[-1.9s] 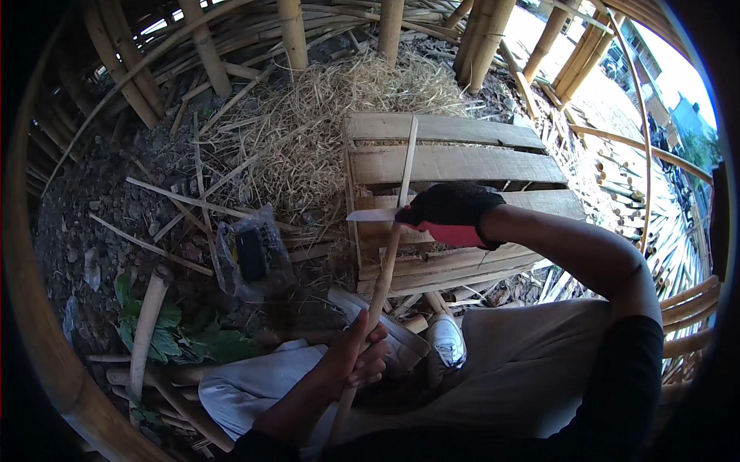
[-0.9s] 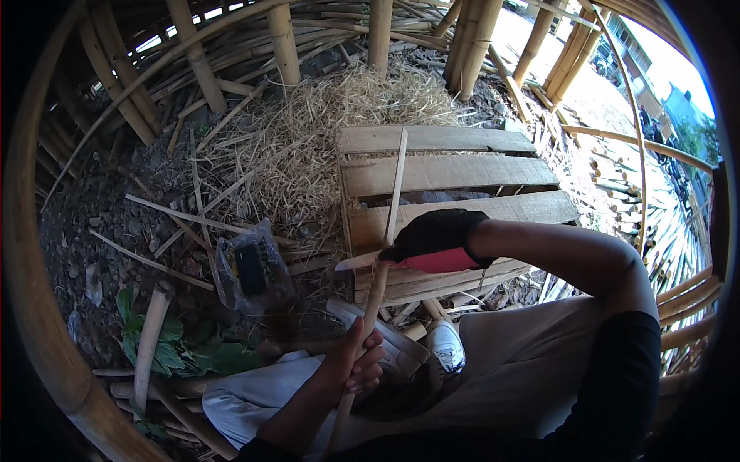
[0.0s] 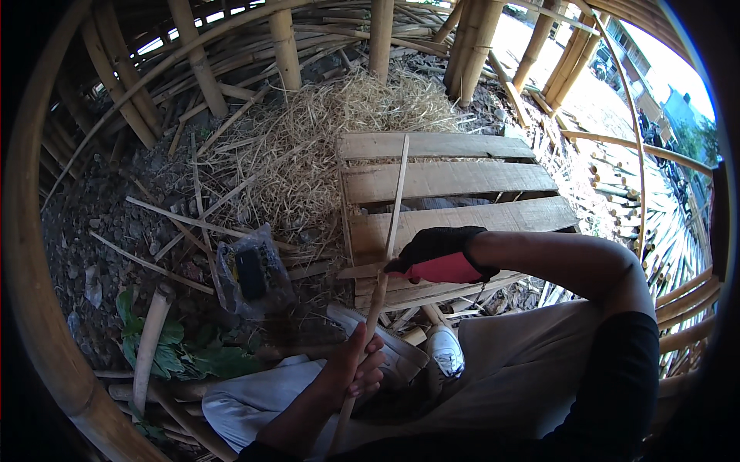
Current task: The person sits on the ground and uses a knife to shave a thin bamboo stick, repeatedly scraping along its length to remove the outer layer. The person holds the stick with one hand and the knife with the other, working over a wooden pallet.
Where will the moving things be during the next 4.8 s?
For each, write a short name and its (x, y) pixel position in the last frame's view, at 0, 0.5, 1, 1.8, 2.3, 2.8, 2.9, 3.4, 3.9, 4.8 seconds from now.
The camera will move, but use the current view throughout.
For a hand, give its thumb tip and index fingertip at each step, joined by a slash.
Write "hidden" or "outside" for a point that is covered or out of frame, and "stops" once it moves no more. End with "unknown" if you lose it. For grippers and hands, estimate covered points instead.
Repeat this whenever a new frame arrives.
thin bamboo stick: (378, 295) (376, 298) (377, 299) (376, 297) (371, 296) (370, 296) (370, 298) (367, 298) (370, 299) (366, 305)
knife with pink handle: (384, 268) (379, 277) (380, 277) (381, 270) (390, 210) (397, 188) (380, 278) (380, 278) (376, 273) (372, 270)
right hand: (395, 267)/(412, 268) (389, 269)/(410, 275) (390, 259)/(411, 260) (398, 261)/(413, 274) (389, 241)/(407, 270) (410, 215)/(415, 232) (390, 246)/(413, 260) (397, 275)/(405, 280) (385, 271)/(405, 281) (381, 274)/(420, 284)

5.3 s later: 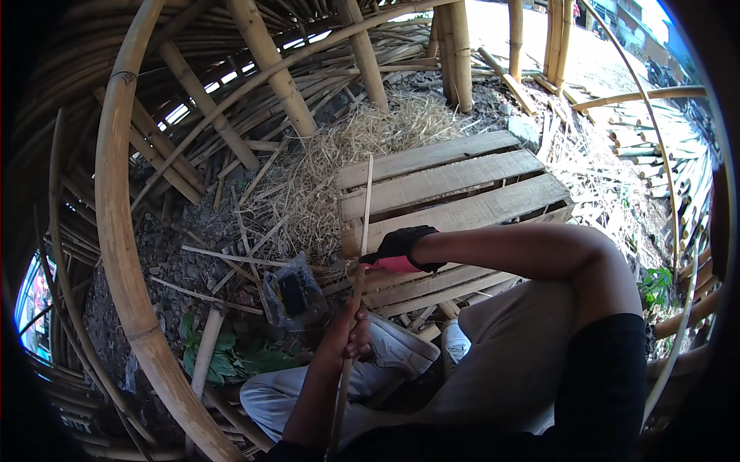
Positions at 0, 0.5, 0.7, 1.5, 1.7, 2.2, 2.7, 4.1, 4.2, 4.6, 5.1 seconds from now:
thin bamboo stick: (357, 291) (366, 295) (363, 288) (387, 293) (390, 293) (386, 286) (384, 285) (370, 277) stops
knife with pink handle: (358, 264) (373, 261) (380, 216) (364, 274) (379, 265) (366, 266) (371, 261) (377, 211) (377, 211) (376, 212) (377, 203)
left hand: (348, 299)/(360, 318) (358, 301)/(369, 319) (354, 301)/(366, 311) (377, 315)/(386, 323) (378, 316)/(387, 327) (367, 316)/(384, 333) (367, 313)/(382, 332) (356, 305)/(370, 323) stops
right hand: (366, 267)/(399, 265) (377, 261)/(402, 266) (379, 222)/(395, 246) (381, 278)/(389, 262) (386, 281)/(397, 263) (380, 271)/(387, 255) (381, 267)/(385, 254) (379, 215)/(394, 223) (379, 215)/(393, 223) (379, 214)/(394, 225) (378, 210)/(397, 217)

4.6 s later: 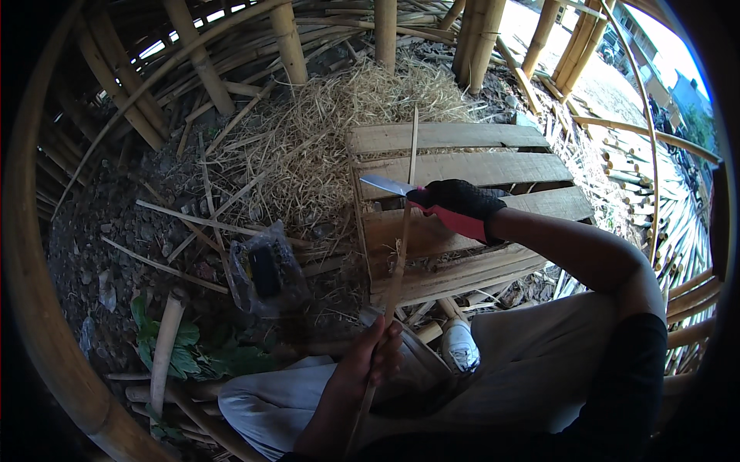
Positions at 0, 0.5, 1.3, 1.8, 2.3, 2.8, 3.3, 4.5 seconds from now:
knife with pink handle: (408, 192) (412, 181) (411, 227) (407, 227) (406, 203) (395, 234) (393, 247) (397, 195)
right hand: (417, 197)/(425, 211) (416, 192)/(429, 202) (421, 216)/(433, 219) (418, 222)/(431, 237) (430, 205)/(436, 227) (413, 218)/(432, 238) (400, 245)/(416, 255) (412, 205)/(412, 210)

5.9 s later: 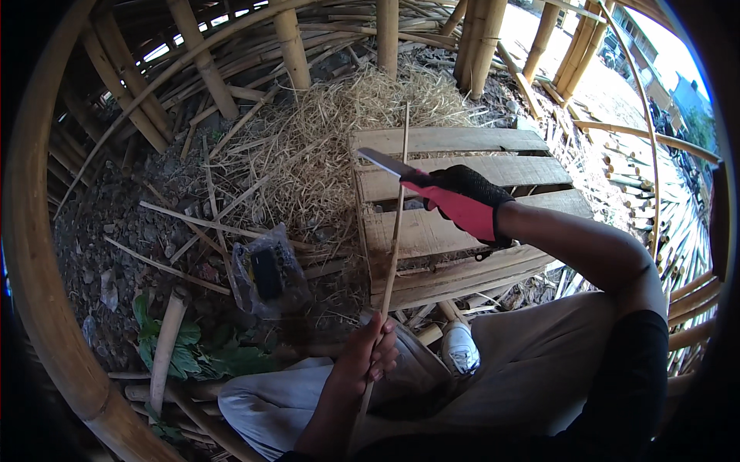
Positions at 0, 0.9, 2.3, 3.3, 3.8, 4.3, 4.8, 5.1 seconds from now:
knife with pink handle: (405, 171) (408, 229) (402, 242) (407, 228) (410, 213) (410, 184) (408, 167) (409, 169)
right hand: (409, 210)/(432, 229) (416, 243)/(433, 247) (404, 234)/(423, 241) (434, 242)/(437, 242) (417, 227)/(429, 238) (429, 198)/(429, 198) (414, 174)/(435, 194) (412, 184)/(439, 201)

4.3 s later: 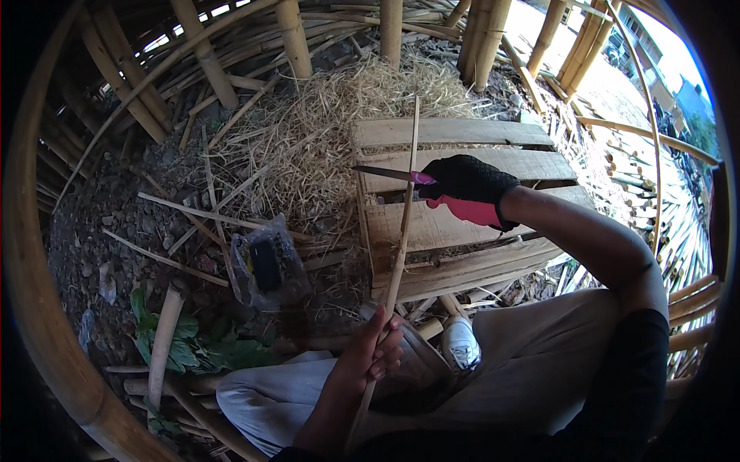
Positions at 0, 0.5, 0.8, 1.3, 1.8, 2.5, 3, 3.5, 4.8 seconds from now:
knife with pink handle: (410, 177) (409, 160) (409, 162) (401, 208) (407, 201) (401, 200) (394, 241) (401, 234) (410, 184)
right hand: (430, 191)/(429, 191) (415, 166)/(435, 187) (412, 177)/(440, 194) (412, 221)/(439, 232) (417, 209)/(446, 225) (414, 210)/(428, 217) (409, 221)/(431, 233) (423, 234)/(433, 233) (410, 193)/(436, 210)

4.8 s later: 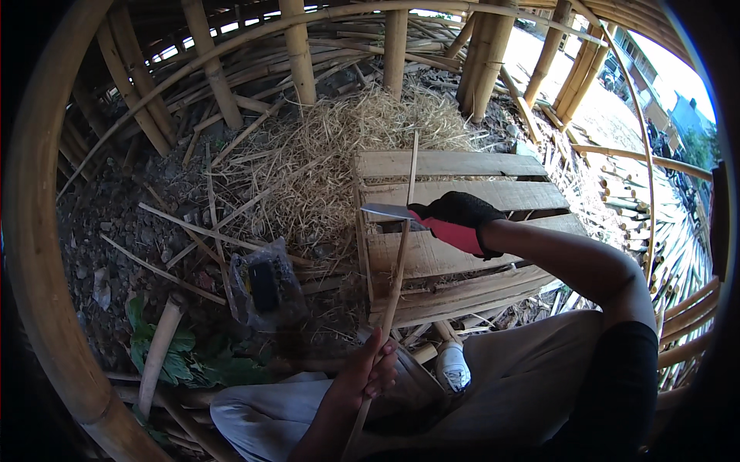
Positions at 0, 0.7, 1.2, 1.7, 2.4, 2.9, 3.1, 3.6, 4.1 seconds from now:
knife with pink handle: (410, 214) (399, 249) (399, 233) (398, 268) (398, 271) (399, 273) (402, 267) (402, 273) (400, 260)
left hand: (374, 327)/(386, 354) (375, 327)/(388, 355) (374, 326)/(386, 354) (374, 327)/(386, 354) (375, 329)/(389, 356) (375, 329)/(388, 357) (376, 326)/(390, 354) (384, 345)/(392, 352) (385, 349)/(390, 353)
right hand: (410, 222)/(434, 239) (410, 245)/(409, 250) (403, 243)/(416, 248) (402, 251)/(417, 264) (407, 252)/(421, 264) (414, 243)/(426, 255) (410, 270)/(426, 272) (414, 248)/(433, 250) (406, 265)/(424, 275)

